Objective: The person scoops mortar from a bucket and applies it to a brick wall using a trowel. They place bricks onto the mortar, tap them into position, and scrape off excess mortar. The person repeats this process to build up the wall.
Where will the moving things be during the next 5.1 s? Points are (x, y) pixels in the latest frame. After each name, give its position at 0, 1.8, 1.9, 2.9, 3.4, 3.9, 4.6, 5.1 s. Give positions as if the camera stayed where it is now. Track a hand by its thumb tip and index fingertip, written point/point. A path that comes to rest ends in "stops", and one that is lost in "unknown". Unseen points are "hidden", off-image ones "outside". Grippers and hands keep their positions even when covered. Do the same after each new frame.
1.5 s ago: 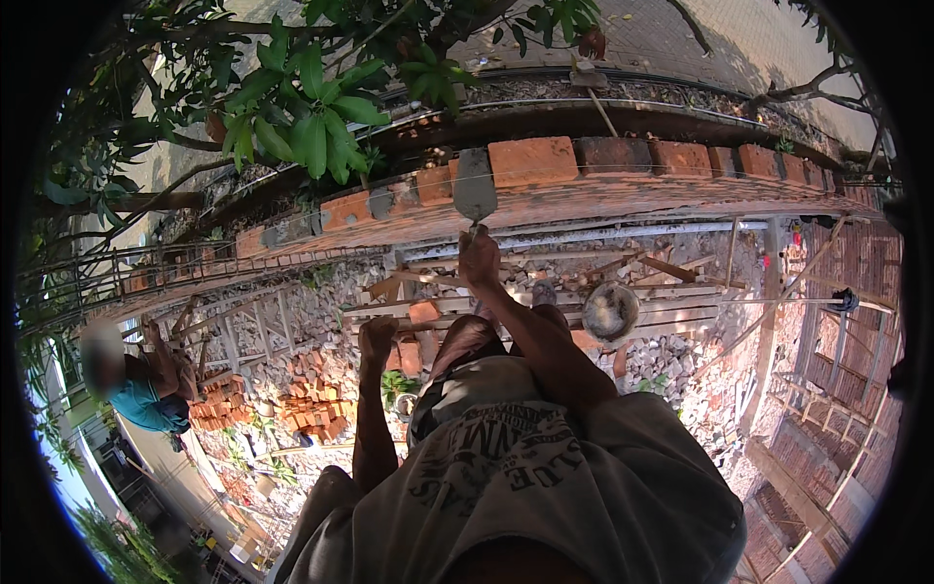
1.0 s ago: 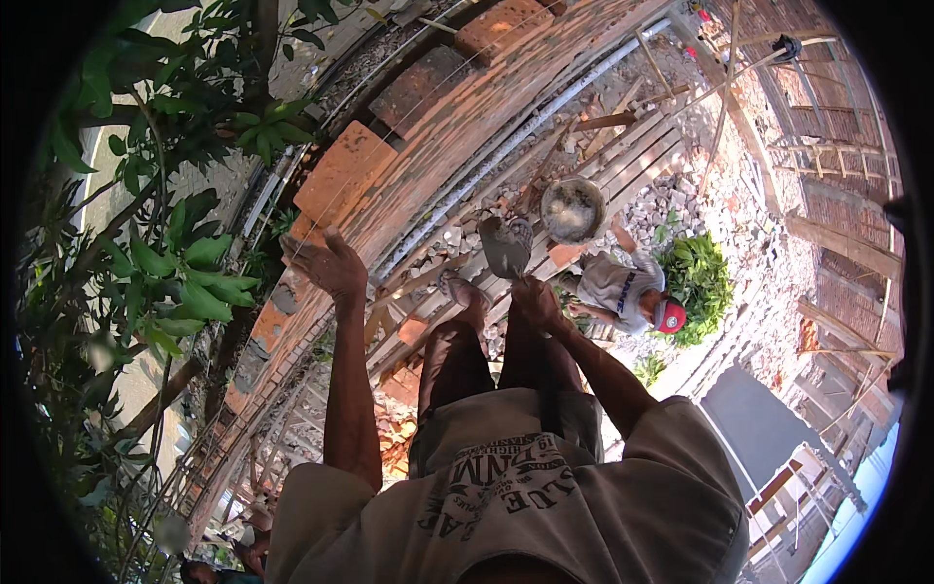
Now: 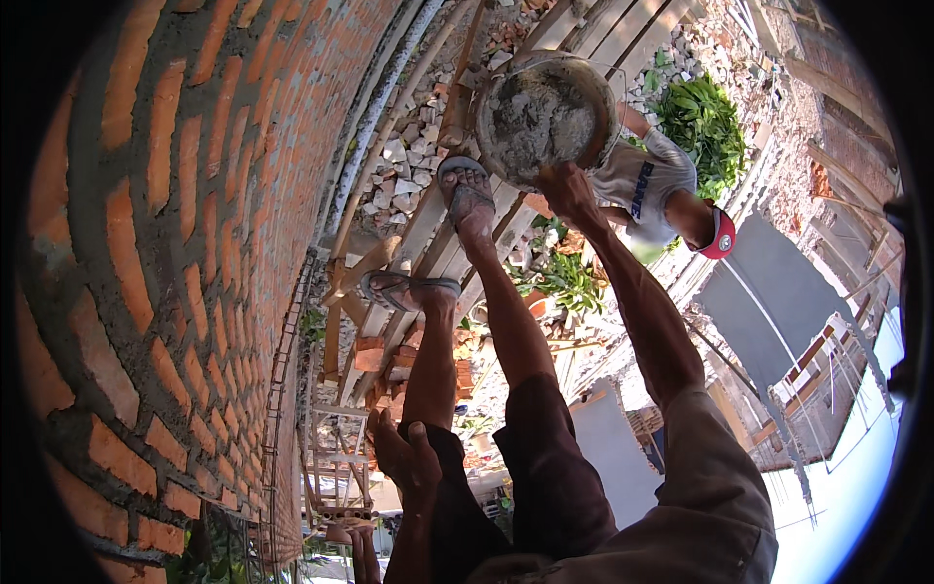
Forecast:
steel trowel with wooden handle: (549, 150) (581, 137) (584, 150) (607, 142) (578, 140) (542, 154) (699, 216) hidden
left hand: (416, 423)/(383, 411) (418, 418)/(389, 415) (418, 418)/(389, 414) (418, 415)/(395, 410) (416, 414)/(393, 412) (409, 408)/(383, 406) (347, 435)/(348, 433) (361, 488)/(378, 488)
right hand: (536, 179)/(545, 185) (596, 171)/(597, 169) (602, 162)/(609, 153) (620, 178)/(632, 169) (602, 216)/(601, 200) (540, 175)/(538, 196) (613, 390)/(573, 385) unknown

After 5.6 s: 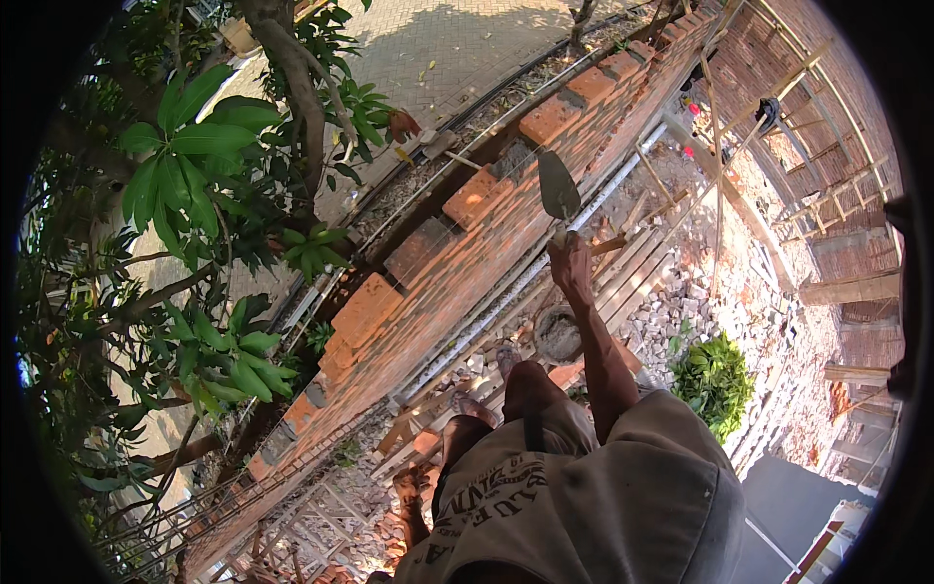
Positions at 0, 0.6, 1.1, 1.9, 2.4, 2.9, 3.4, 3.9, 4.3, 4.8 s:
steel trowel with wooden handle: (559, 196) (531, 176) (534, 166) (510, 219) (518, 180) (518, 181) (483, 216) (481, 220) (464, 231) (506, 205)
right hand: (550, 242)/(560, 240) (542, 210)/(547, 203) (548, 209)/(555, 201) (522, 237)/(517, 252) (535, 194)/(540, 203) (537, 211)/(547, 217) (501, 248)/(508, 241) (501, 243)/(509, 238) (491, 248)/(502, 237) (499, 234)/(510, 240)

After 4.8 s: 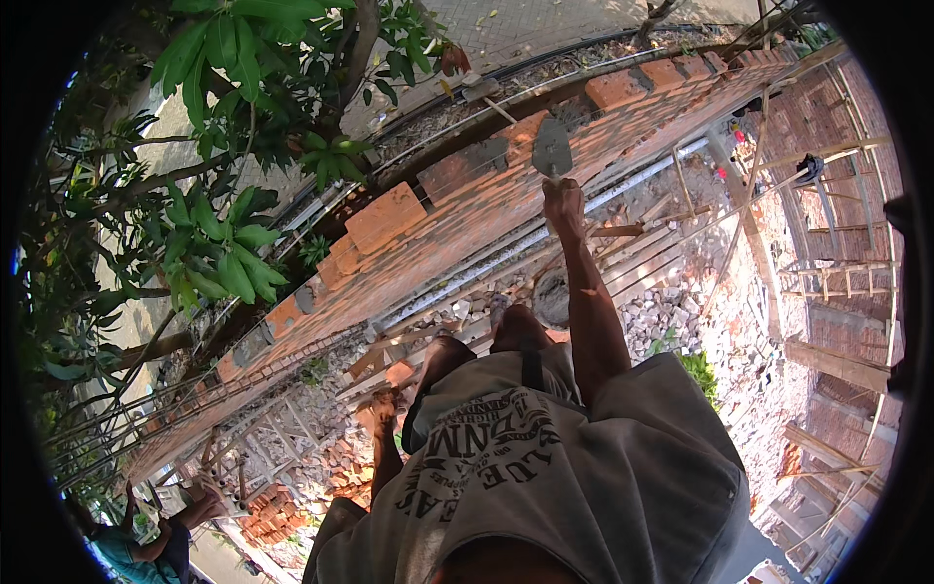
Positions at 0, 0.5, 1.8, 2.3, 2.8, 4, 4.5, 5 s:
steel trowel with wooden handle: (552, 155) (473, 203) (588, 133) (594, 263) (564, 303) (571, 312) (491, 214) (495, 156)
left hand: (390, 390)/(395, 395) (374, 388)/(380, 395) (374, 381)/(381, 387) (376, 439)/(376, 447) (443, 420)/(441, 425) (373, 435)/(374, 444) (399, 402)/(402, 392) (404, 416)/(408, 418)
right hand: (537, 180)/(545, 189) (473, 218)/(461, 229) (597, 154)/(602, 166) (583, 305)/(596, 298) (565, 324)/(568, 319) (571, 342)/(572, 350) (552, 241)/(552, 231) (502, 187)/(500, 163)

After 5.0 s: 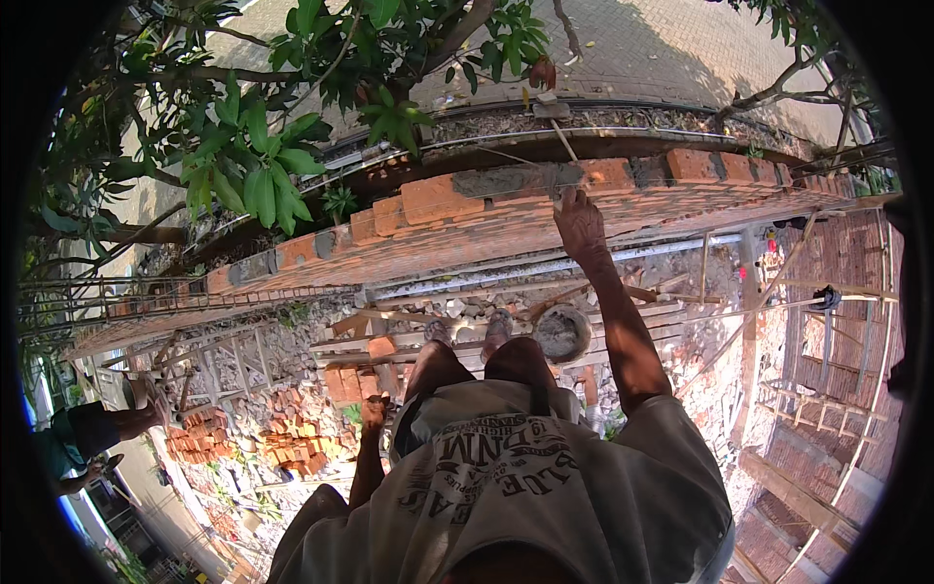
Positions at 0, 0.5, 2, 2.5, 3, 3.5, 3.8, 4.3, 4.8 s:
steel trowel with wooden handle: (566, 181) (502, 196) (585, 230) (565, 260) (548, 284) (495, 252) (452, 223) (479, 253) (447, 217)
left hand: (375, 391)/(379, 394) (373, 379)/(377, 381) (375, 357)/(375, 365) (380, 366)/(384, 373) (395, 371)/(400, 375) (369, 386)/(375, 393) (354, 372)/(357, 379) (367, 365)/(371, 370) (355, 360)/(359, 368)
right hand: (561, 212)/(569, 190) (486, 236)/(488, 246) (552, 250)/(558, 257) (496, 272)/(503, 277) (545, 298)/(550, 304) (504, 254)/(492, 264) (460, 225)/(449, 231) (481, 301)/(490, 297) (450, 254)/(458, 249)

